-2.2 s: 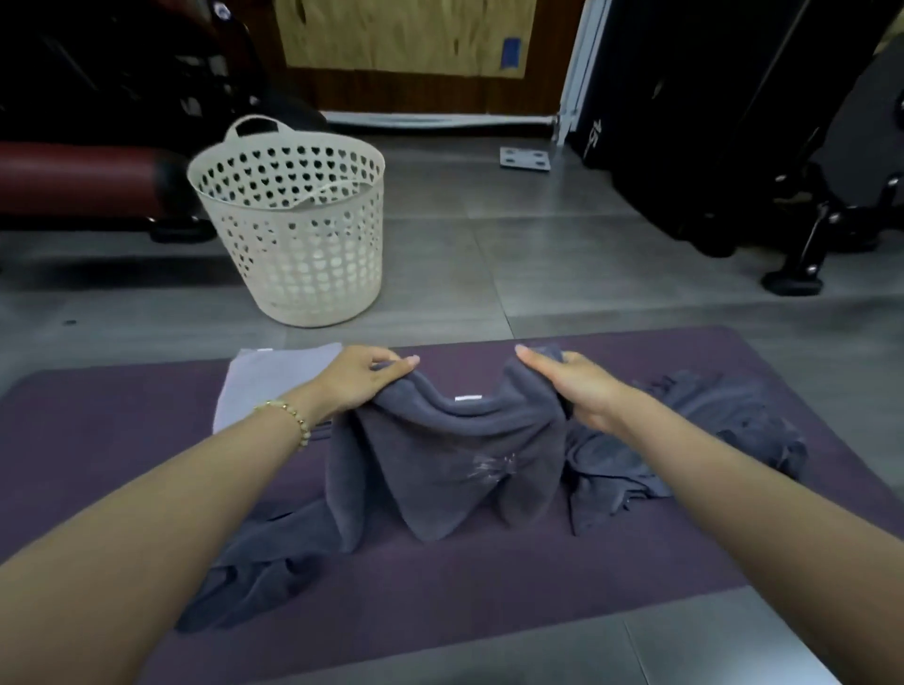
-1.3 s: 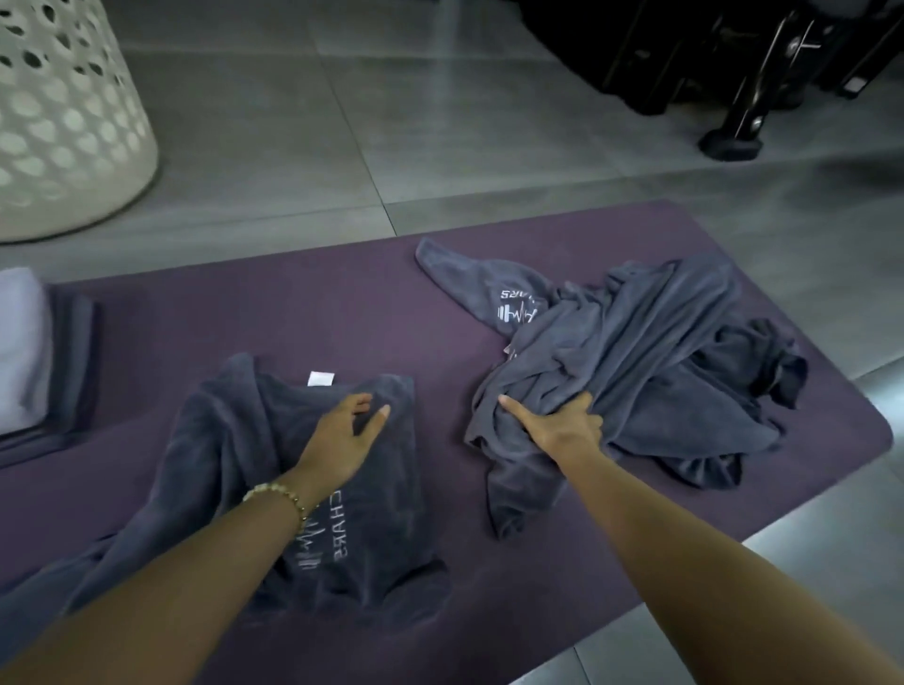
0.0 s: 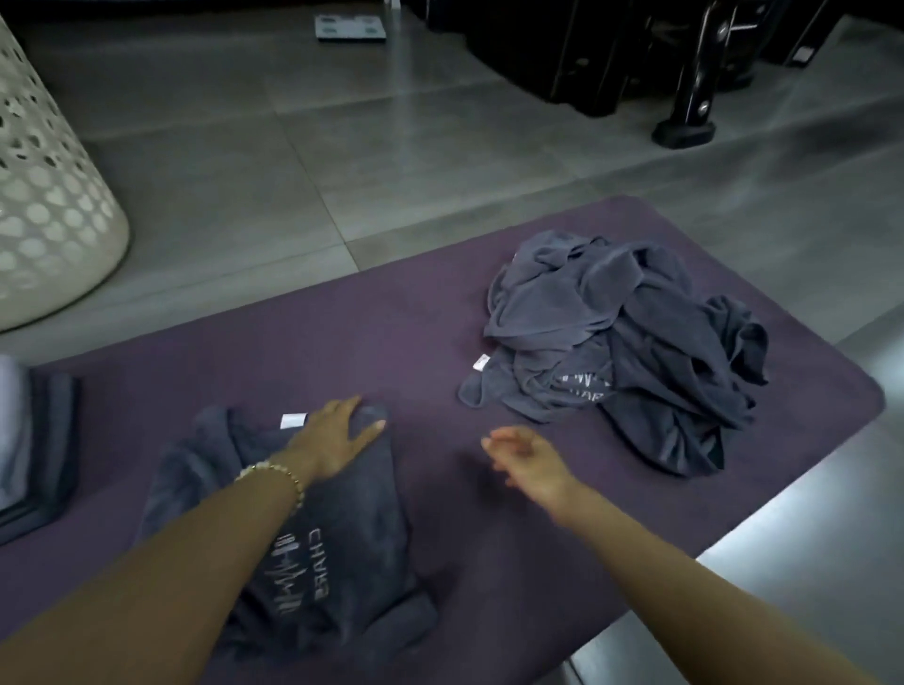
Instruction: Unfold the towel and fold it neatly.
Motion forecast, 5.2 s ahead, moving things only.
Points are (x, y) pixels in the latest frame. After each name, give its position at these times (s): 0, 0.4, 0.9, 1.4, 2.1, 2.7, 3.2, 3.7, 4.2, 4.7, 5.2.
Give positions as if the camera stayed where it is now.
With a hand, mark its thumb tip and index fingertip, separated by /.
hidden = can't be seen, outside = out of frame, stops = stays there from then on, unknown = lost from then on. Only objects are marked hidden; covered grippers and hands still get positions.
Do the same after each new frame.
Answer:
dark gray towel with white logo: (297, 551) (294, 564) (316, 551) (401, 527) (360, 536) (310, 581) (310, 581) (190, 665) outside outside outside
left hand: (380, 422)/(354, 396) (357, 432)/(346, 425) (392, 374)/(387, 394) (486, 366)/(462, 339) (481, 492)/(471, 448) (431, 527)/(415, 484) outside outside outside outside outside
right hand: (483, 443)/(486, 439) (407, 495)/(415, 490) (411, 498)/(400, 496) (540, 416)/(545, 423) (604, 487)/(603, 503) (539, 503)/(560, 461) (174, 666)/(202, 588) outside outside outside outside

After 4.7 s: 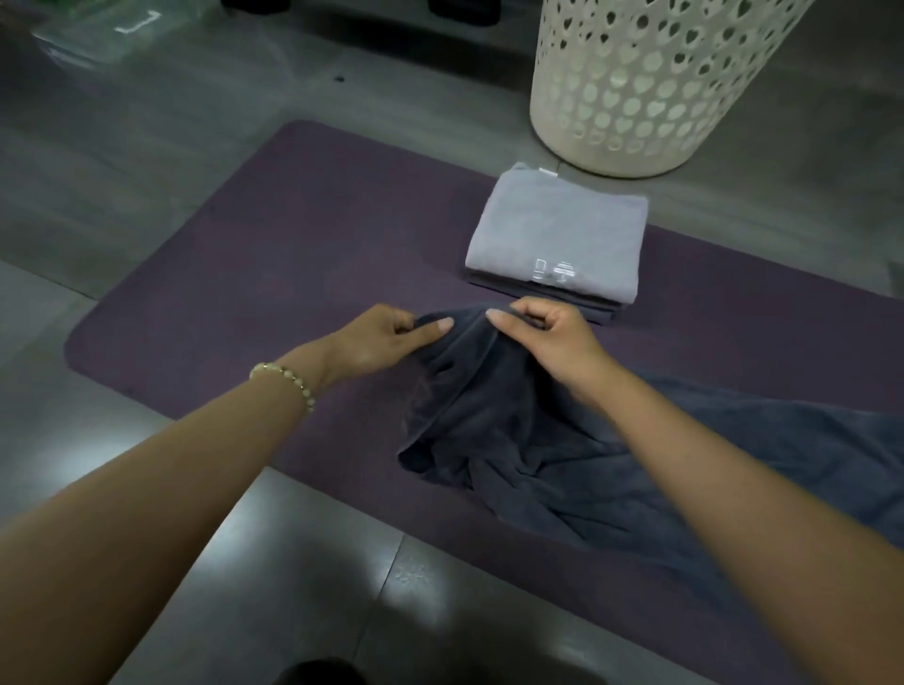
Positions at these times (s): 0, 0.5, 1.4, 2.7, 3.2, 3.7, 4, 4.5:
dark gray towel with white logo: (664, 473) (649, 442) (572, 410) (560, 432) (738, 494) (872, 556) (848, 535) (801, 508)
left hand: (455, 322)/(428, 363) (445, 281)/(484, 345) (365, 362)/(357, 362) (326, 421)/(323, 433) (505, 397)/(505, 411) outside outside outside
right hand: (486, 315)/(492, 327) (480, 213)/(479, 242) (438, 298)/(444, 281) (405, 424)/(411, 429) (688, 516)/(691, 506) (884, 650)/(899, 612) outside outside

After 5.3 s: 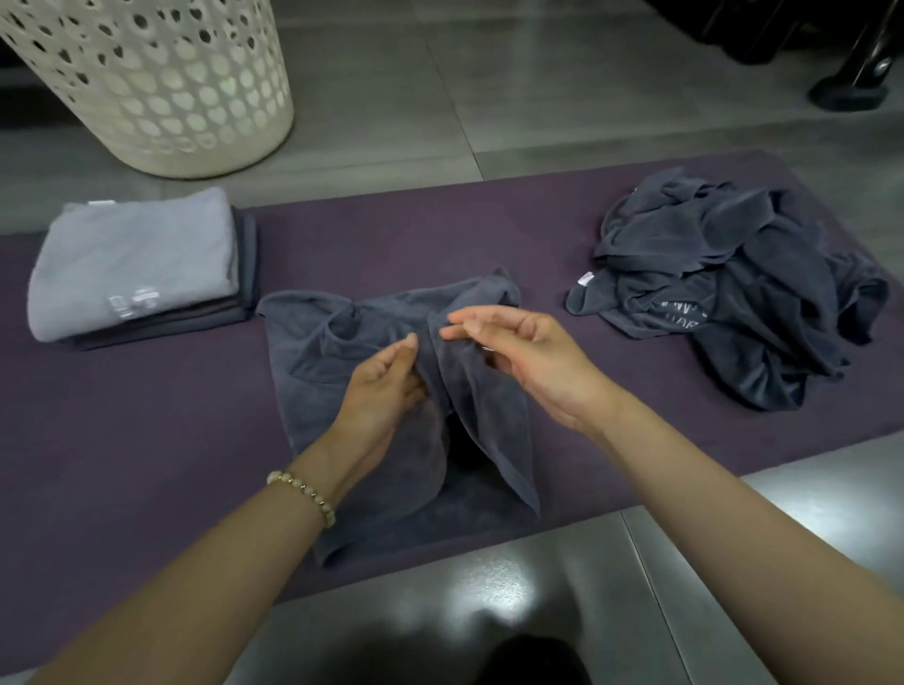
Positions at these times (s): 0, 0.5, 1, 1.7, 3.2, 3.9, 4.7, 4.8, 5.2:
dark gray towel with white logo: (410, 417) (377, 421) (325, 428) (281, 426) (306, 431) (337, 418) (345, 427) (344, 424) (342, 420)
left hand: (419, 337)/(448, 341) (397, 363)/(400, 351) (315, 393)/(321, 393) (264, 331)/(283, 343) (238, 381)/(232, 409) (350, 396)/(362, 368) (365, 437)/(380, 416) (336, 394)/(347, 383) (312, 332)/(332, 358)
right hand: (470, 324)/(448, 321) (419, 304)/(378, 313) (309, 385)/(298, 361) (244, 345)/(233, 348) (353, 403)/(370, 407) (366, 356)/(376, 362) (350, 378)/(379, 387) (355, 374)/(370, 386) (380, 349)/(374, 347)

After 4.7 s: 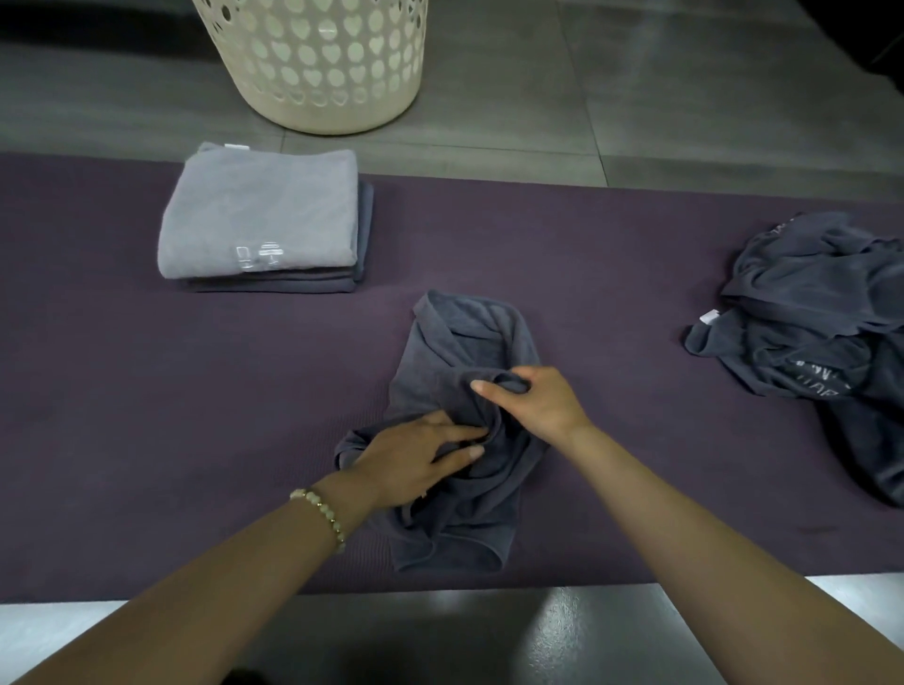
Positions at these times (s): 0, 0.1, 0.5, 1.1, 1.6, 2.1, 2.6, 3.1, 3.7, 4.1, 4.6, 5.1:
dark gray towel with white logo: (455, 431) (457, 429) (468, 430) (565, 460) hidden hidden hidden hidden hidden hidden (600, 374) (534, 335)
left hand: (479, 449)/(489, 426) (458, 398)/(464, 386) (455, 331)/(466, 361) outside/(506, 63) unknown
right hand: (470, 381)/(493, 395) (478, 380)/(487, 393) (524, 364)/(512, 358) unknown

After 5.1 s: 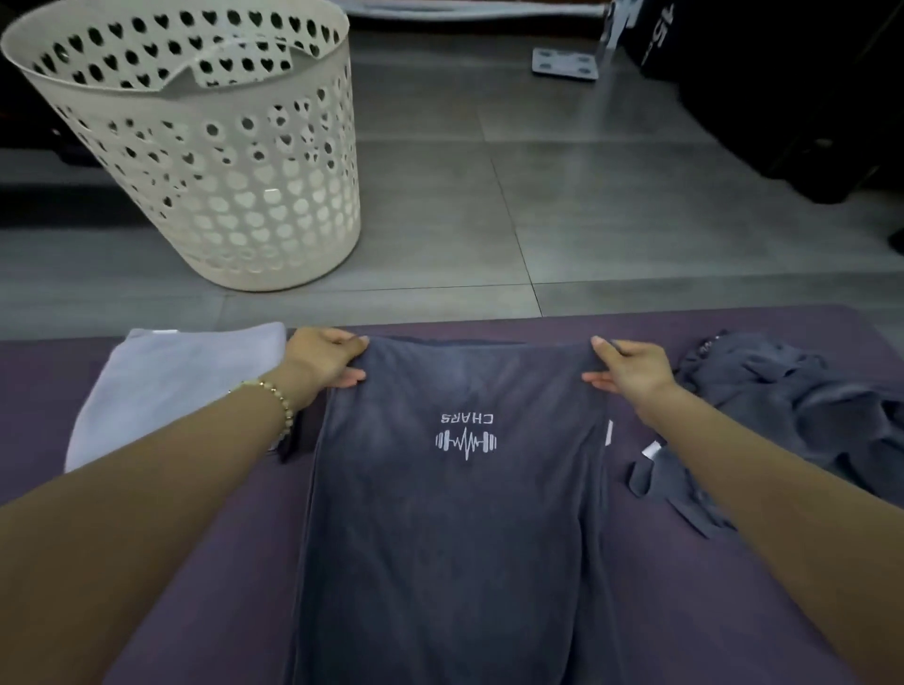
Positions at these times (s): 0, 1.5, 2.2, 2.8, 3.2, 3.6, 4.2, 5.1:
dark gray towel with white logo: (459, 516) (461, 558) (458, 553) (459, 434) (461, 431) (456, 441) (447, 583) (440, 567)
left hand: (365, 344)/(362, 346) (306, 661)/(300, 683) (317, 614)/(319, 627) (321, 456)/(311, 472) (349, 436)/(335, 454) (336, 433)/(340, 432) (325, 586)/(294, 534) (386, 647)/(385, 566)
right hand: (590, 338)/(587, 350) (638, 676)/outside (614, 622)/(608, 629) (606, 458)/(608, 456) (571, 445)/(585, 458) (568, 459)/(582, 465) (604, 636)/(621, 644) (616, 635)/(632, 644)

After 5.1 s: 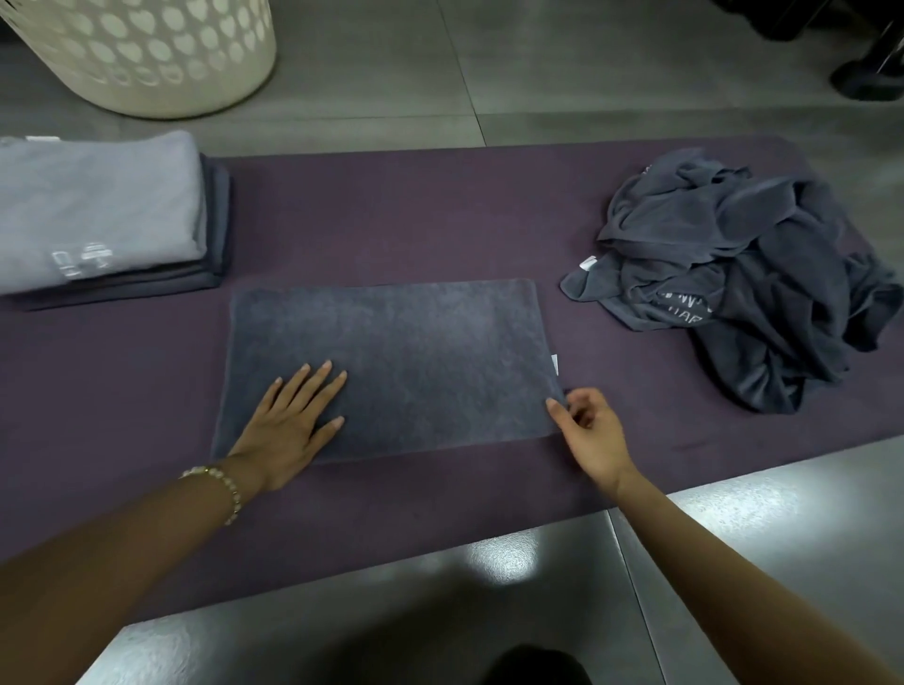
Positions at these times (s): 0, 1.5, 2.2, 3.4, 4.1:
dark gray towel with white logo: (388, 367) (401, 371) (437, 359) (445, 366) (488, 362)
left hand: (338, 419)/(332, 364) (269, 358)/(249, 355) (391, 340)/(390, 308) (399, 367)/(391, 326) (487, 359)/(481, 312)
right hand: (548, 402)/(562, 409) (399, 367)/(400, 326) (458, 321)/(439, 320) (422, 342)/(423, 363) (543, 338)/(541, 349)

